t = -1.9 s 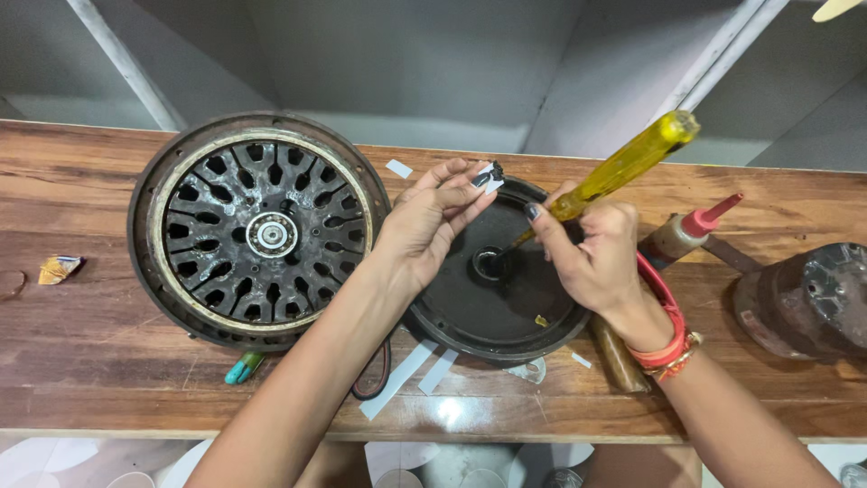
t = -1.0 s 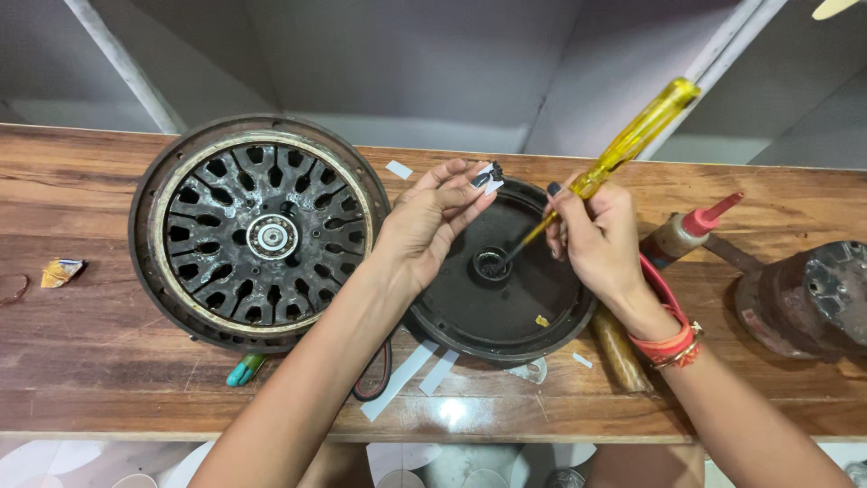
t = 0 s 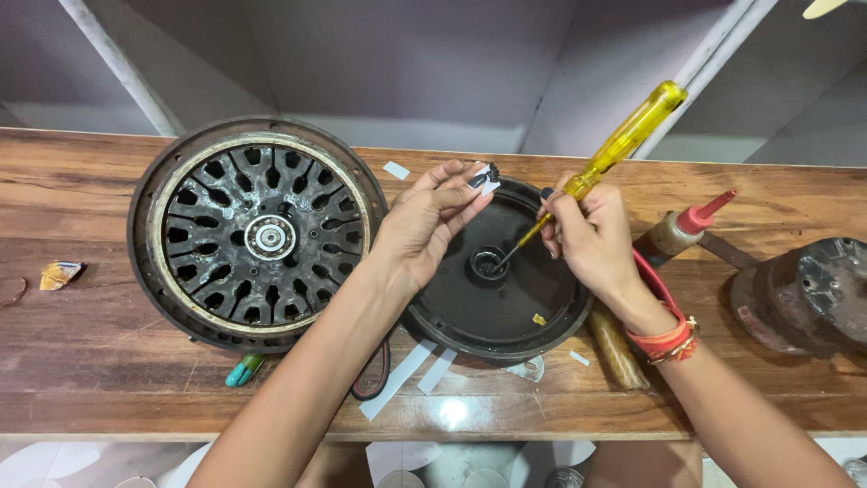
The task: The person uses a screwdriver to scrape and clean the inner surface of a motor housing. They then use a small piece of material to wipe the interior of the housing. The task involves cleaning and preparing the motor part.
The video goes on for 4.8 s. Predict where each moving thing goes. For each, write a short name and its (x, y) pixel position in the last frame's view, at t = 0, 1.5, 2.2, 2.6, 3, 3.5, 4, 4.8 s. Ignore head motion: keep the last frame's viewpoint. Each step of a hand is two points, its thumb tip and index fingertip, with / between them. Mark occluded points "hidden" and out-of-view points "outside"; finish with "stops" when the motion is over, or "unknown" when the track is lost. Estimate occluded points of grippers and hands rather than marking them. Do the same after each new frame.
yellow-handled screwdriver: (601, 161) (604, 166) (611, 193) (623, 192) (608, 231) (610, 223) (619, 202) (600, 180)
right hand: (551, 194)/(545, 218) (551, 194)/(544, 213) (541, 213)/(552, 229) (547, 207)/(549, 228) (526, 243)/(533, 245) (530, 236)/(535, 239) (540, 214)/(547, 231) (534, 204)/(544, 221)

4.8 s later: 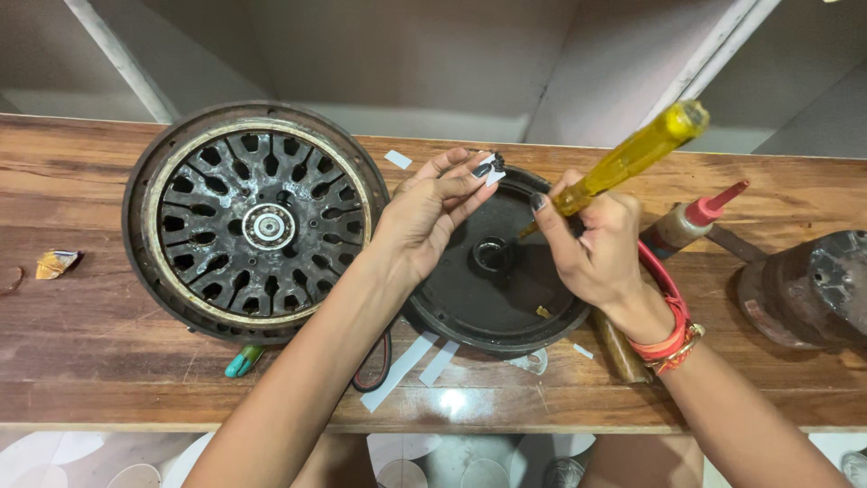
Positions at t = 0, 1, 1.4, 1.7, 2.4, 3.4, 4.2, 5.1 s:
yellow-handled screwdriver: (610, 171) (613, 159) (626, 159) (613, 159) (612, 158) (609, 150) (694, 188) (718, 150)
right hand: (540, 196)/(550, 214) (555, 179)/(550, 208) (555, 181)/(555, 206) (549, 190)/(546, 211) (547, 188)/(545, 209) (552, 186)/(548, 207) (651, 175)/(637, 172) (694, 139)/(675, 159)

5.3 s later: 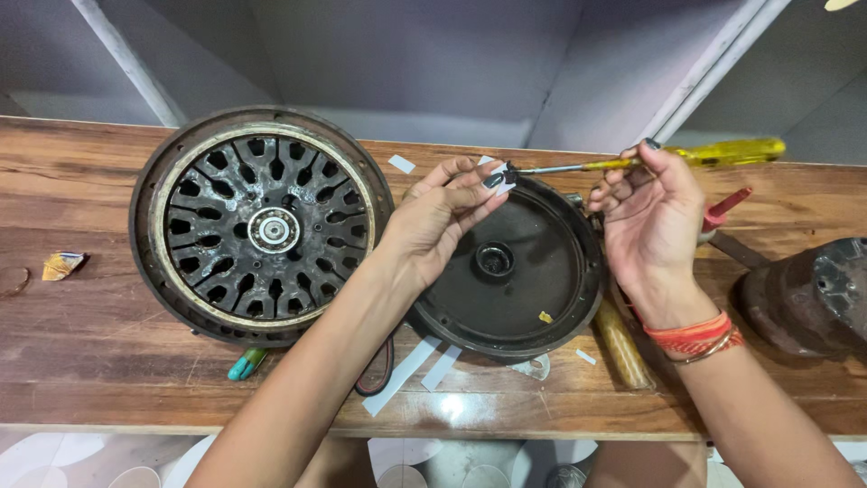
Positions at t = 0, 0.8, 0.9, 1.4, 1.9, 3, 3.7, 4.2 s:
yellow-handled screwdriver: (657, 160) (608, 167) (611, 162) (619, 161) (620, 168) (614, 164) (625, 159) (619, 164)
left hand: (484, 190)/(473, 168) (475, 175)/(463, 159) stops
right hand: (655, 147)/(635, 160) (552, 200)/(547, 217) (553, 196)/(547, 215) (562, 187)/(556, 208) (551, 197)/(549, 214) (553, 193)/(549, 211) (566, 185)/(560, 204) (560, 191)/(553, 210)

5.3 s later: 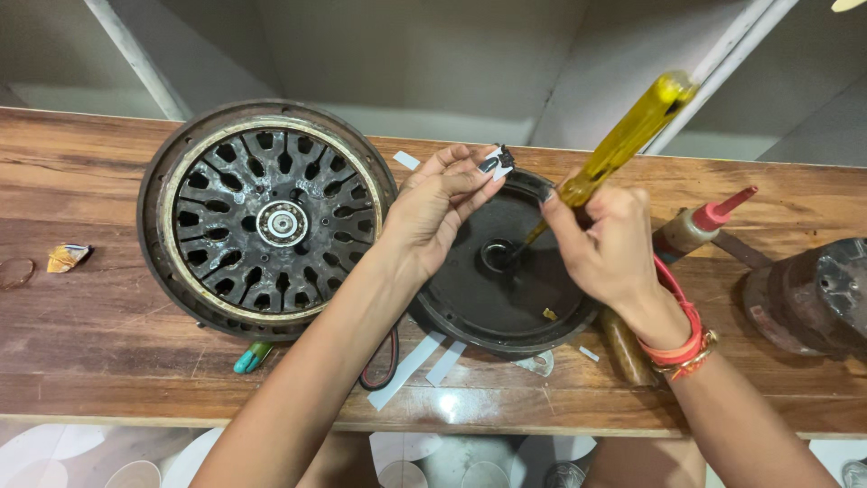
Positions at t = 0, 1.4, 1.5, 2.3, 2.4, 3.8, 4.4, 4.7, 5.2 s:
yellow-handled screwdriver: (606, 160) (732, 139) (667, 191) (601, 183) stops
grease-stained white paper scrap: (500, 161) (504, 168) (510, 171) (529, 192) (528, 194) (659, 181) stops
left hand: (482, 169)/(471, 154) (486, 179)/(475, 161) (490, 181)/(481, 164) (504, 196)/(496, 178) (504, 197)/(497, 179) (497, 182)/(495, 167) (487, 178)/(479, 147) (474, 179)/(468, 137) (450, 204)/(483, 158)
right hand: (550, 196)/(563, 220) (708, 200)/(705, 205) (657, 219)/(656, 227) (544, 220)/(535, 207) (547, 212)/(538, 203) (717, 188)/(722, 189) (729, 192)/(766, 187) (606, 167)/(582, 151) (551, 258)/(531, 249)

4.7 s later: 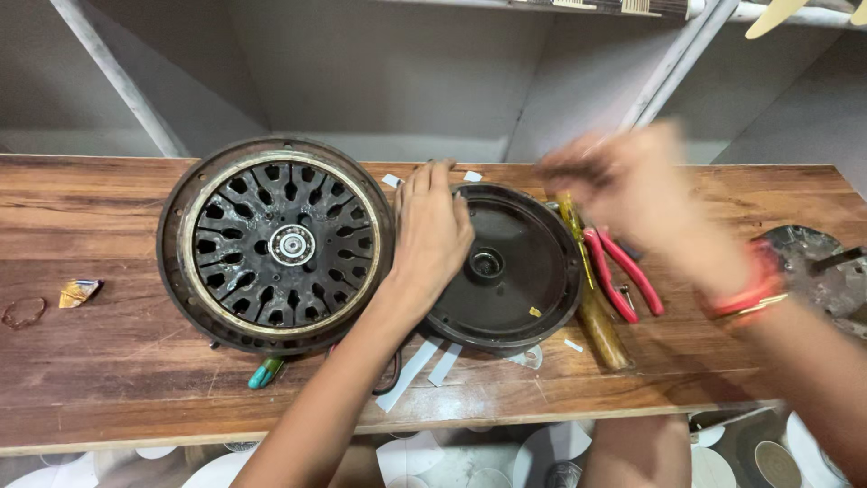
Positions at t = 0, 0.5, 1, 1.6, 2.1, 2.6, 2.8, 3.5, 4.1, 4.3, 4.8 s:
round black motor housing cover: (489, 267) (490, 271) (490, 272) (492, 271) (493, 273) (493, 273) (492, 274) (492, 274) (509, 276) (512, 274) (521, 275)
small dark wiping scrap: hidden hidden (494, 224) (509, 246) (517, 267) (499, 242) (485, 224) (492, 236) (496, 225) (497, 225) (492, 234)
left hand: (457, 197)/(449, 160) (437, 221)/(464, 177) (437, 219)/(463, 177) (439, 217)/(465, 175) (438, 222)/(463, 176) (439, 221)/(464, 178) (441, 219)/(464, 178) (440, 215)/(464, 178) (462, 212)/(452, 204) (464, 209)/(456, 200) (471, 203)/(470, 198)
right hand: (572, 180)/(551, 167) (532, 263)/(514, 257) (521, 243)/(502, 235) (547, 267)/(521, 259) (544, 268)/(520, 262) (529, 257)/(508, 250) (519, 243)/(495, 237) (528, 257)/(513, 253) (519, 233)/(502, 218) (524, 234)/(510, 222) (514, 236)/(496, 229)

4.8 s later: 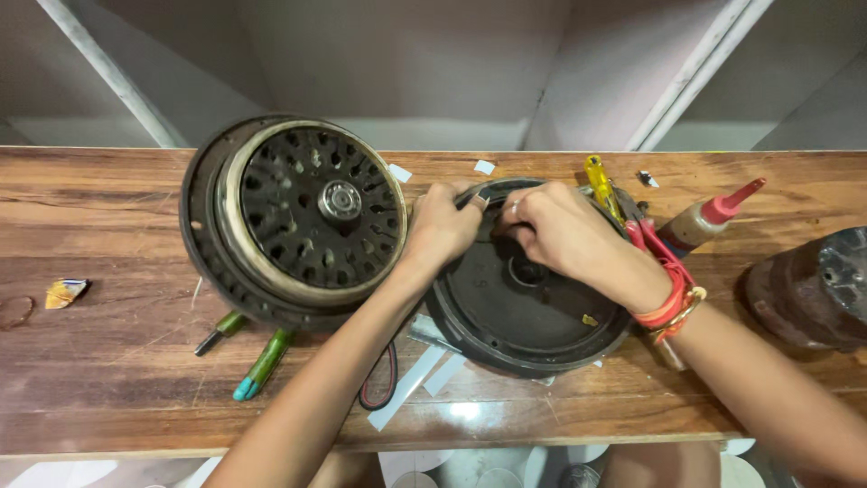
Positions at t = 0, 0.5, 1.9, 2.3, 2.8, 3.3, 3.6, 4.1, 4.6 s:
round motor stator assembly: (298, 221) (298, 221) (271, 206) stops
small dark wiping scrap: (500, 232) (496, 235) (479, 243) (478, 244) (479, 277) (474, 248) (480, 250) (487, 235) (484, 232)
left hand: (478, 198)/(477, 192) (487, 212)/(478, 169) (252, 196)/(204, 83) (416, 187)/(402, 135) (465, 208)/(466, 192) (458, 214)/(464, 199) (454, 214)/(467, 200) (453, 214)/(466, 202) (449, 214)/(460, 204)
right hand: (523, 234)/(504, 227) (517, 245)/(499, 236) (510, 249)/(491, 242) (506, 250)/(491, 241) (519, 268)/(485, 264) (491, 265)/(487, 250) (499, 256)/(486, 248) (507, 243)/(492, 243) (493, 245)/(484, 236)

